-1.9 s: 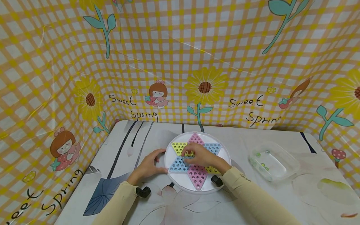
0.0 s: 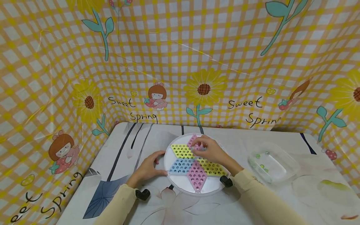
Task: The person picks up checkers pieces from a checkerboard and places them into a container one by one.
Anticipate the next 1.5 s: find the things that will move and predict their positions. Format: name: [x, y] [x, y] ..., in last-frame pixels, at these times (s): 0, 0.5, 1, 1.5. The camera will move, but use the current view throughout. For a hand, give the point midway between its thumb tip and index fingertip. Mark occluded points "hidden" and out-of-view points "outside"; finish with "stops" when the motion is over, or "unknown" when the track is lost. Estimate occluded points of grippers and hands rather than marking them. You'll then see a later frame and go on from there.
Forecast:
small glass marble: [192, 148] [219, 146] [245, 149] [266, 154]
right hand: [202, 149] [227, 146] [253, 149] [273, 154]

